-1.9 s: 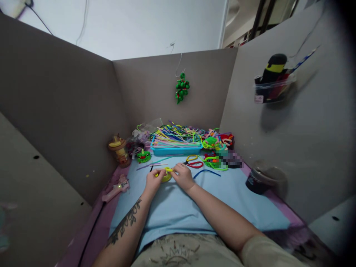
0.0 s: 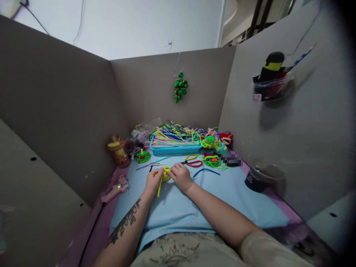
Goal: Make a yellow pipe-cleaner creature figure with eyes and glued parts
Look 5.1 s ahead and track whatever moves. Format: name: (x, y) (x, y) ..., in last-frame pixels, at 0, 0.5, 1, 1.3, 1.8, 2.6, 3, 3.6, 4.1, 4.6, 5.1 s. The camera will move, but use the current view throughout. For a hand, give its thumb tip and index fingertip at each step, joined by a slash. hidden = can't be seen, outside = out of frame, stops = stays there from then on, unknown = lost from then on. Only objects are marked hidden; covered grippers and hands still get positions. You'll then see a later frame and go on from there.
left hand: (165, 168)/(164, 177) (165, 171)/(165, 174) (165, 172)/(166, 172) (165, 172)/(166, 173) (163, 169)/(164, 175) (165, 171)/(166, 170) (164, 169)/(165, 174) (164, 170)/(165, 171) (165, 170)/(166, 170) (164, 170)/(165, 174) (165, 170)/(166, 171)

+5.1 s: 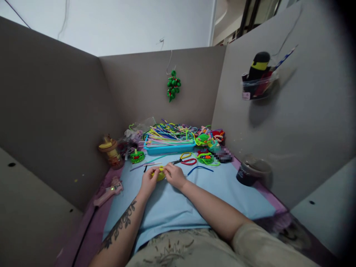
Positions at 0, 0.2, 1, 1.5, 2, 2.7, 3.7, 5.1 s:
yellow pipe-cleaner piece: (161, 169) (162, 169) (162, 171) (161, 169) (161, 169) (159, 170) (152, 170) (158, 171)
left hand: (159, 170)/(161, 171) (158, 169)/(161, 170) (158, 170)/(160, 170) (159, 170)/(160, 169) (157, 167)/(160, 172) (153, 167)/(155, 170) (152, 168)/(152, 166) (143, 175)/(150, 160)

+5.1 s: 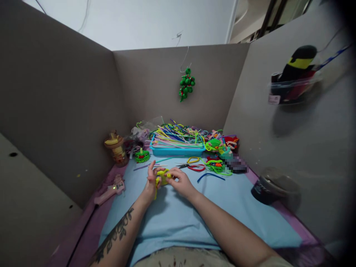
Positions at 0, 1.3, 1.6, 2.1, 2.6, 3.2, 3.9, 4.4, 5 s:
left hand: (147, 178)/(156, 161) (162, 177)/(165, 174) (164, 178)/(166, 176) (163, 177)/(165, 176) (164, 178)/(166, 177) (163, 177)/(163, 177) stops
right hand: (167, 179)/(165, 177) (172, 175)/(165, 170) (171, 175)/(166, 172) (170, 176)/(166, 173) stops

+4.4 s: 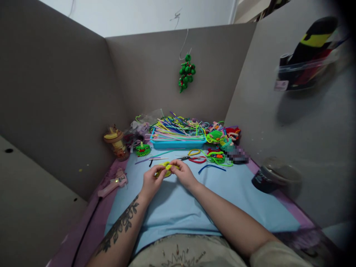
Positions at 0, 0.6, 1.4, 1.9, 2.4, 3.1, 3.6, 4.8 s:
right hand: (170, 167)/(170, 166) (169, 170)/(168, 168) (171, 168)/(170, 168) (170, 168)/(169, 171) (170, 172)/(169, 167) (170, 172)/(169, 171) stops

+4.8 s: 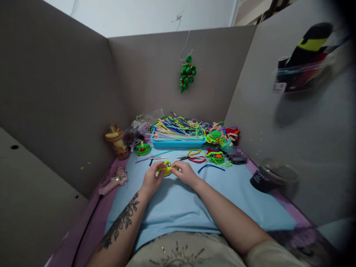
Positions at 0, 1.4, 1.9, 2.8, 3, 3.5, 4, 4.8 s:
left hand: (164, 171)/(163, 163) (166, 171)/(168, 169) (167, 173)/(168, 170) (166, 172)/(167, 170) (167, 173)/(167, 170) (165, 172)/(167, 170) (166, 171)/(168, 170) (165, 170)/(165, 168)

